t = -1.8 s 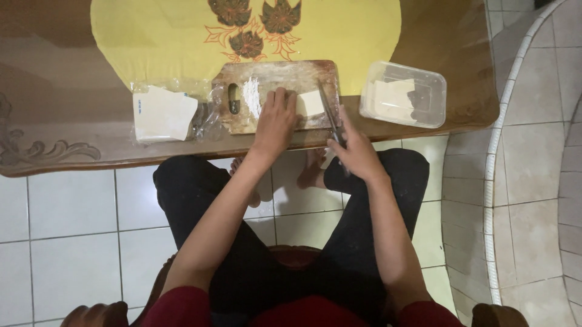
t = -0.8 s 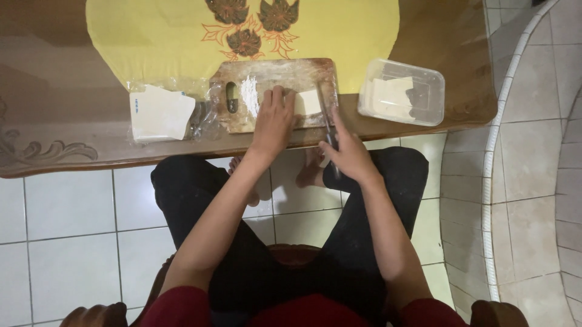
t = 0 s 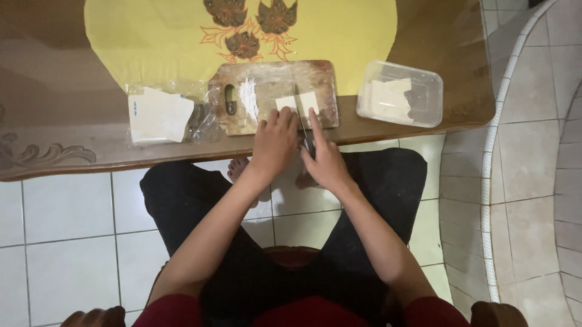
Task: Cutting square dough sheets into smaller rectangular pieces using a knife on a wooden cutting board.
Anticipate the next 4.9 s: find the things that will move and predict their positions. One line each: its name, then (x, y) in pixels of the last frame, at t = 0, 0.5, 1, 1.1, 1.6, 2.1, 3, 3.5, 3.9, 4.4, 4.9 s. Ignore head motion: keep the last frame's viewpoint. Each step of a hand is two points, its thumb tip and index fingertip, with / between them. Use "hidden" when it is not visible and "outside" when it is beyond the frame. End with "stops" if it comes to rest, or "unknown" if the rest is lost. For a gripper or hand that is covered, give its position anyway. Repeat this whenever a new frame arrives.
right hand: (304, 151)/(310, 109) (304, 150)/(302, 118) stops

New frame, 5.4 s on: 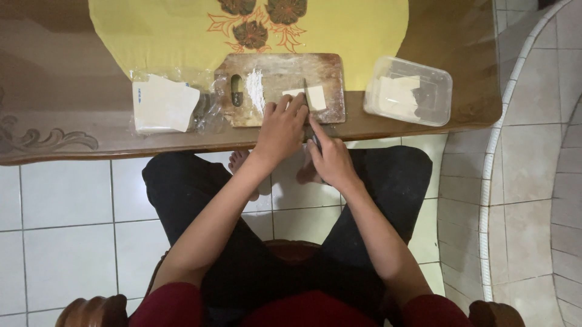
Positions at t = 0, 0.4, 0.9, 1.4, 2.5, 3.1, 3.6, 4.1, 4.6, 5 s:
black-handled knife: (312, 125) (310, 120) (310, 119) (311, 121) (330, 144) (340, 134) (330, 133) (325, 135) (321, 139) (332, 136)
left hand: (298, 130)/(303, 113) (296, 127)/(305, 111) (297, 128)/(305, 111) (299, 127)/(304, 113) (298, 121)/(299, 100) (297, 132)/(297, 106) (294, 120)/(294, 113) (284, 115)/(290, 109) (282, 117)/(287, 110) (284, 110)/(288, 104)
right hand: (311, 143)/(309, 117) (311, 136)/(308, 112) (311, 134)/(310, 112) (311, 136)/(309, 113) (328, 166)/(331, 137) (336, 147)/(339, 119) (327, 149)/(325, 122) (323, 153)/(319, 126) (320, 155)/(316, 129) (327, 151)/(326, 124)

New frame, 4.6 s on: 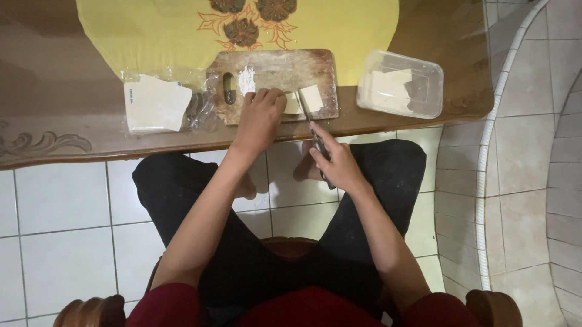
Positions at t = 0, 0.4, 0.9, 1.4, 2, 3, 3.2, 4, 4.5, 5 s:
black-handled knife: (315, 134) (325, 130) (332, 128) (327, 132) (331, 128) (338, 127) (338, 127) (325, 127) stops
left hand: (274, 113)/(280, 106) (276, 106)/(280, 100) (299, 113)/(303, 105) (302, 113)/(300, 89) (302, 115)/(301, 93) (304, 125)/(306, 97) (299, 126)/(306, 98) (292, 100)/(300, 88) stops
right hand: (314, 150)/(308, 124) (320, 146)/(319, 119) (329, 144)/(328, 117) (324, 147)/(322, 122) (327, 145)/(328, 118) (332, 137)/(340, 109) (333, 136)/(340, 110) (317, 143)/(321, 115) stops

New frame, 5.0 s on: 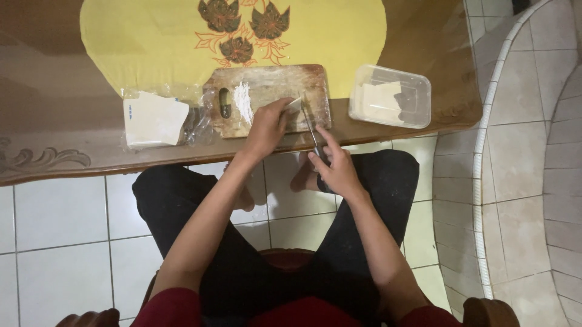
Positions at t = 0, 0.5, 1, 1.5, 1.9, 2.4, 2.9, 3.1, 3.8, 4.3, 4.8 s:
black-handled knife: (314, 138) (344, 126) (410, 104) (389, 101) (384, 123) (385, 117) (386, 121) (382, 121) (370, 122) (372, 124) (349, 132)
small cut dough pieces: (294, 104) (289, 101) (291, 101) (298, 108) (322, 109) (353, 107) (385, 95) (385, 95) hidden hidden hidden
left hand: (288, 112)/(297, 102) (286, 101)/(288, 95) (290, 100)/(292, 94) (296, 108)/(295, 99) (317, 103)/(317, 98) (348, 106)/(346, 96) (334, 86)/(354, 79) (322, 84)/(345, 77) (277, 88)/(276, 74) (113, 86)/(97, 71) (163, 114)/(138, 105)
right hand: (316, 155)/(318, 129) (334, 142)/(349, 117) (390, 119)/(419, 101) (368, 119)/(391, 110) (376, 120)/(380, 115) (380, 110)/(386, 106) (381, 110)/(382, 108) (380, 110)/(381, 110) (374, 123)/(373, 116) (369, 126)/(369, 123) (336, 127)/(342, 136)

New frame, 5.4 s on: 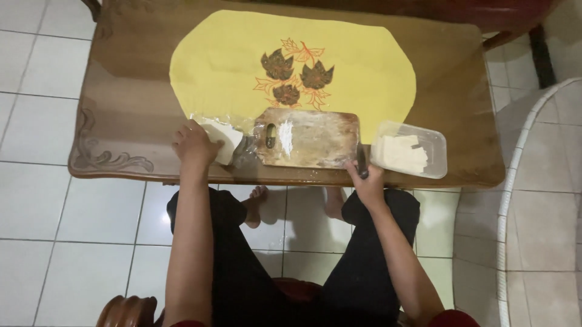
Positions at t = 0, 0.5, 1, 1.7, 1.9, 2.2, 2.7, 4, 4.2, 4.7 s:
black-handled knife: (361, 158) (356, 155) (353, 154) (340, 166) (342, 148) (363, 112) (365, 107) (311, 134) (302, 150) (312, 138)
large square dough sheets: (221, 140) (220, 140) (220, 141) (231, 122) (276, 123) (303, 130) (307, 139) (293, 135) stops
left hand: (224, 144)/(194, 128) (217, 145)/(194, 133) (217, 145)/(193, 129) (223, 123)/(217, 112) (275, 122)/(262, 111) (300, 129)/(293, 119) (311, 130)/(315, 119) (300, 138)/(308, 125) (299, 139)/(304, 126) (301, 132)/(309, 118)
right hand: (346, 159)/(353, 176) (348, 160)/(358, 177) (347, 158)/(355, 175) (333, 163)/(341, 171) (318, 149)/(323, 145) (323, 128)/(338, 105) (325, 128)/(343, 106) (320, 141)/(337, 120) (307, 152)/(323, 127) (324, 146)/(340, 125)

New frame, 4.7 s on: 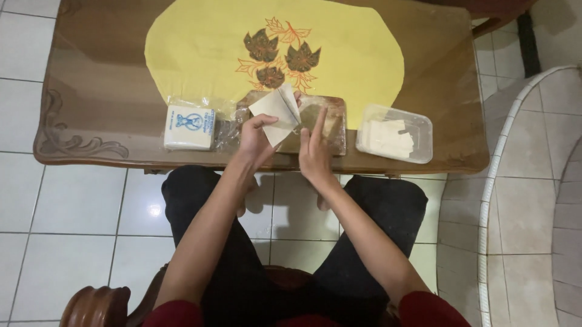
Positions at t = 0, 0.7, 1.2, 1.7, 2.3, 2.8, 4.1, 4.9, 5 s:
black-handled knife: (296, 120) (301, 116) (296, 131) (292, 121) (292, 124) (304, 121) (311, 122) (288, 132) (304, 120)
large square dough sheets: (275, 115) (282, 120) (284, 121) (282, 122) (281, 124) (283, 124) (276, 117) (274, 115) (273, 112)
left hand: (283, 113)/(292, 99) (289, 125)/(296, 115) (288, 125)/(296, 117) (287, 128)/(295, 116) (286, 129)/(293, 118) (286, 126)/(294, 117) (277, 120)/(283, 107) stops
right hand: (307, 129)/(325, 107) (310, 123)/(330, 103) (304, 128)/(324, 106) (301, 123)/(322, 99) (301, 129)/(318, 107) (310, 123)/(332, 99) (314, 125)/(332, 102) (292, 141)/(304, 116) (310, 131)/(326, 106)

